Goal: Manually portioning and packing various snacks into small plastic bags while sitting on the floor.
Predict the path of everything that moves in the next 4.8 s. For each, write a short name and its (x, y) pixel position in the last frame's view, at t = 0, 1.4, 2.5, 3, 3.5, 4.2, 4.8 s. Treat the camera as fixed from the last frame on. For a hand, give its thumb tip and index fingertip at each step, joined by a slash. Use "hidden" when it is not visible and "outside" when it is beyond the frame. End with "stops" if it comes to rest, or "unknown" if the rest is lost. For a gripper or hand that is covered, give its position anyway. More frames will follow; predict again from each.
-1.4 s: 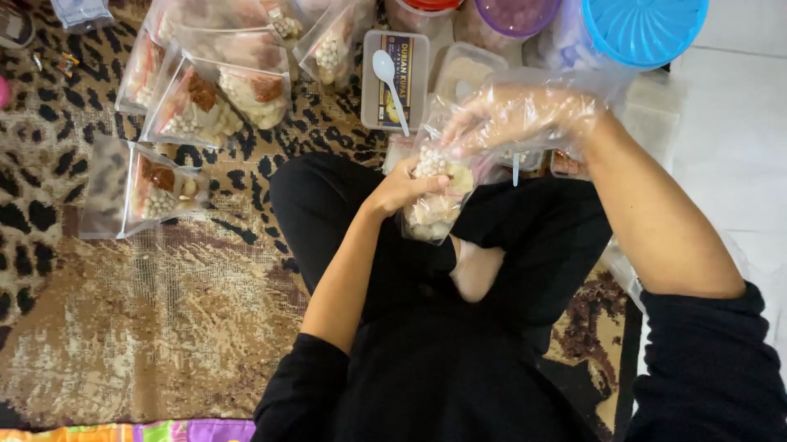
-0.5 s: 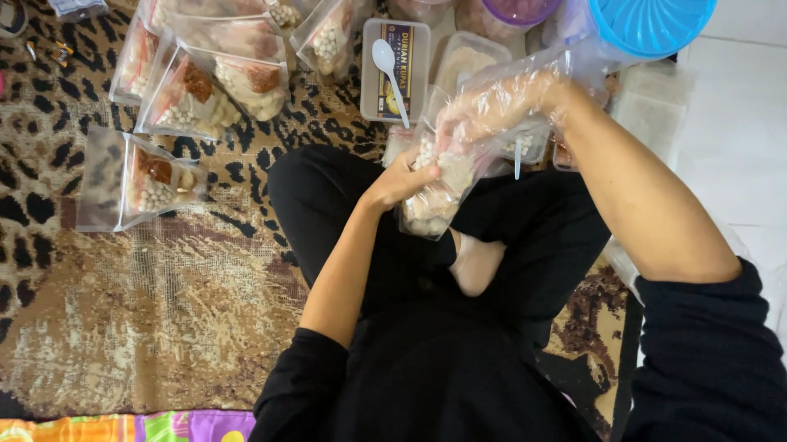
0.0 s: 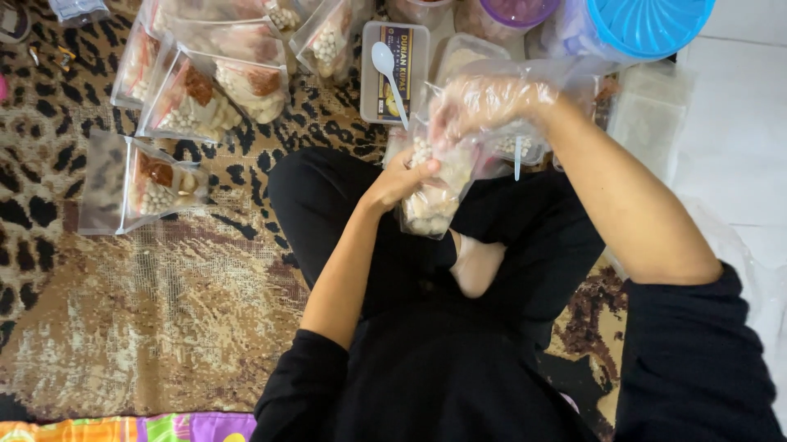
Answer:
clear zip bag of mixed snacks: (437, 182) (436, 172) (426, 155) (429, 155) (411, 162) (420, 169) (457, 182)
small red-brown seasoning packet: hidden hidden hidden hidden (610, 121) (640, 146) (577, 49)
left hand: (440, 164)/(440, 150) (442, 166)/(438, 142) (433, 142)/(424, 141) (432, 140)/(426, 142) (411, 152)/(408, 151) (426, 150)/(419, 146) (463, 176)/(454, 170)
right hand: (453, 140)/(437, 147) (446, 118)/(448, 115) (593, 120)/(600, 99) (578, 133)/(592, 115) (604, 119)/(611, 122) (647, 147)/(620, 135) (574, 49)/(596, 43)

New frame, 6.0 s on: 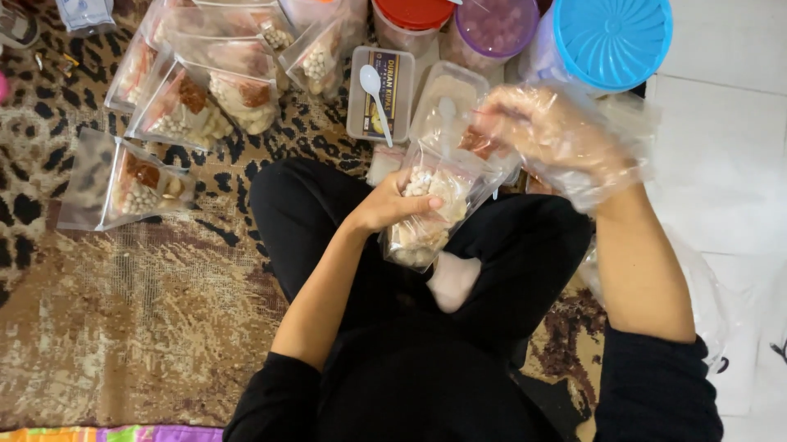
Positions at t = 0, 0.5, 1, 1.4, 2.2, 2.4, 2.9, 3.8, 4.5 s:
clear zip bag of mixed snacks: (430, 206) (426, 205) (422, 205) (418, 209) (415, 215) (415, 216) (416, 216) (415, 214) (423, 211)
small red-brown seasoning packet: (480, 141) (458, 154) (461, 166) (463, 177) (454, 197) (451, 202) (452, 202) (451, 202) (458, 214)
left hand: (435, 207)/(435, 189) (434, 206)/(436, 186) (430, 203)/(425, 195) (429, 202)/(422, 194) (428, 203)/(404, 199) (426, 206)/(403, 200) (430, 206)/(434, 192) (431, 194)/(437, 177) (435, 223)/(429, 162)
right hand: (479, 121)/(476, 126) (453, 132)/(448, 130) (455, 163)/(467, 164) (459, 171)/(468, 178) (444, 184)/(449, 190) (443, 196)/(453, 199) (449, 193)/(448, 206) (445, 195)/(449, 188) (449, 195)/(465, 197)

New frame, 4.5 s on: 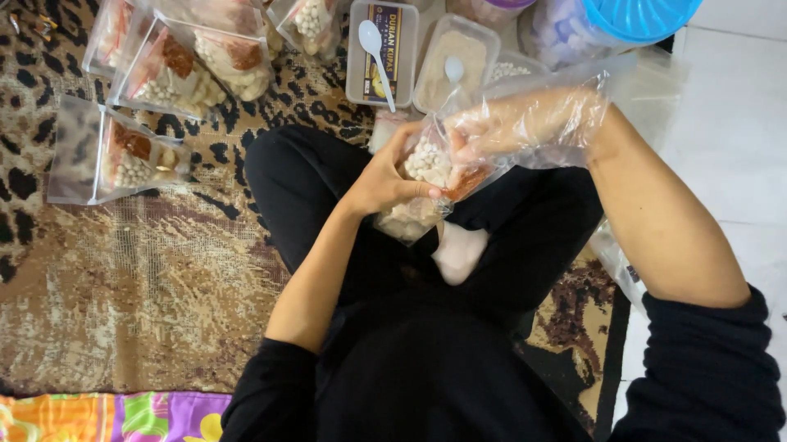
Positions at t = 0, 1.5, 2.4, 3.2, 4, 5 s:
clear zip bag of mixed snacks: (428, 180) (433, 179) (441, 189) (436, 181) (433, 195) (432, 200)
left hand: (440, 193)/(434, 126) (455, 180)/(447, 156) (459, 183)/(456, 166) (464, 184)/(453, 157) (459, 180)/(455, 155) (458, 164)/(459, 153)
right hand: (455, 162)/(473, 164) (460, 121)/(439, 109) (455, 140)/(445, 136) (512, 129)/(490, 116) (470, 168)/(485, 155) (471, 157)/(466, 155)

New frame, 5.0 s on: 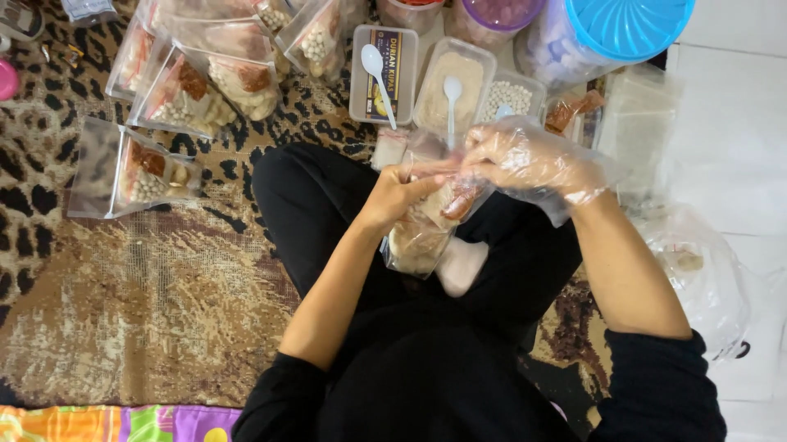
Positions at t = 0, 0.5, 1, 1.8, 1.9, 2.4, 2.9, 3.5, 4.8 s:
clear zip bag of mixed snacks: (429, 211) (430, 203) (439, 204) (444, 214) (444, 213) (448, 215) (448, 215) (447, 212) (445, 219)
small red-brown seasoning packet: (460, 201) (455, 183) (460, 194) (470, 214) (470, 216) (470, 222) (473, 220) (472, 219) (467, 224)
left hand: (453, 177)/(455, 167) (434, 154)/(434, 150) (429, 158)/(428, 159) (467, 181)/(461, 169) (467, 187)/(464, 175) (466, 200)/(463, 191) (460, 197)/(453, 191) (439, 183)/(419, 195) (457, 200)/(449, 196)
right hand: (466, 171)/(462, 168) (462, 153)/(485, 128) (472, 156)/(478, 166) (468, 186)/(477, 187) (471, 188)/(478, 186) (469, 194)/(479, 197) (472, 194)/(484, 200) (472, 190)/(485, 200) (454, 194)/(470, 201)

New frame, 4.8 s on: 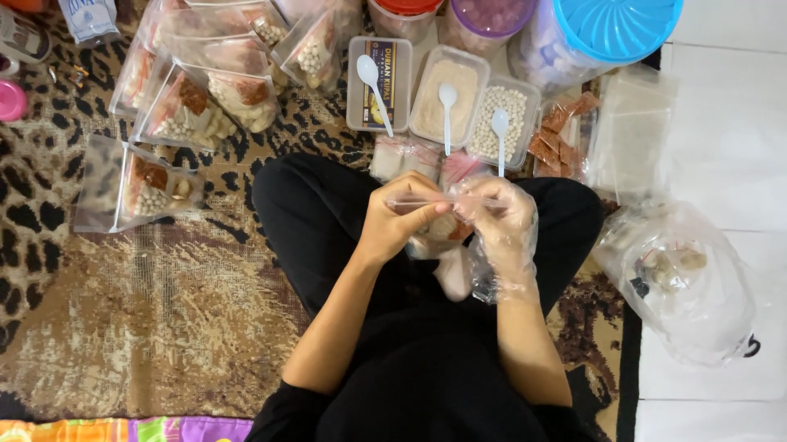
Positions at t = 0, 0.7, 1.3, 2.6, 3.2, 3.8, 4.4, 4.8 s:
clear zip bag of mixed snacks: (439, 226) (435, 230) (437, 236) (462, 207) (443, 211) (148, 243) (190, 184) (185, 180)
small red-brown seasoning packet: (461, 230) (462, 229) (464, 228) (489, 201) (474, 212) (167, 223) (203, 171) (193, 166)
left hand: (450, 207)/(442, 203) (447, 215)/(442, 207) (436, 191)/(428, 194) (471, 253)/(445, 185) (451, 256)/(435, 197) (196, 239)/(172, 229) (229, 202)/(199, 194) (225, 188)/(187, 199)
right hand: (447, 201)/(463, 207) (444, 210)/(453, 207) (470, 193)/(480, 199) (486, 153)/(496, 158) (510, 168)/(492, 171) (481, 171)/(471, 153) (452, 187)/(444, 191) (439, 188)/(432, 199)

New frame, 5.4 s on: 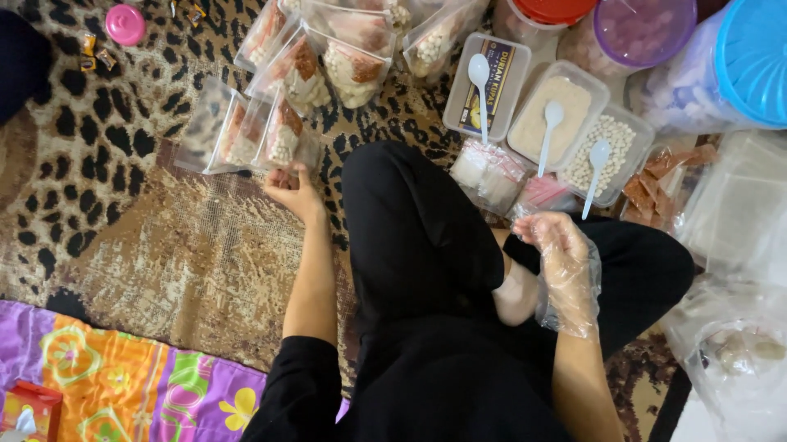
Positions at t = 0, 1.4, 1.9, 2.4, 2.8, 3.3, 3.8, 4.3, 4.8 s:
left hand: (304, 163)/(278, 173) (274, 137)/(257, 147) (280, 144)/(243, 154) (305, 180)/(278, 185) (568, 300)/(556, 296) (644, 386)/(633, 375) (580, 334)/(562, 335) outside/(570, 422) (512, 331)/(489, 336)
right hand: (542, 219)/(531, 221) (538, 224)/(528, 226) (540, 228)/(530, 228) (566, 224)/(549, 218) (643, 233)/(632, 185) (703, 264)/(680, 203) (634, 238)/(644, 221) (570, 219)/(563, 217) (460, 169)/(470, 150)

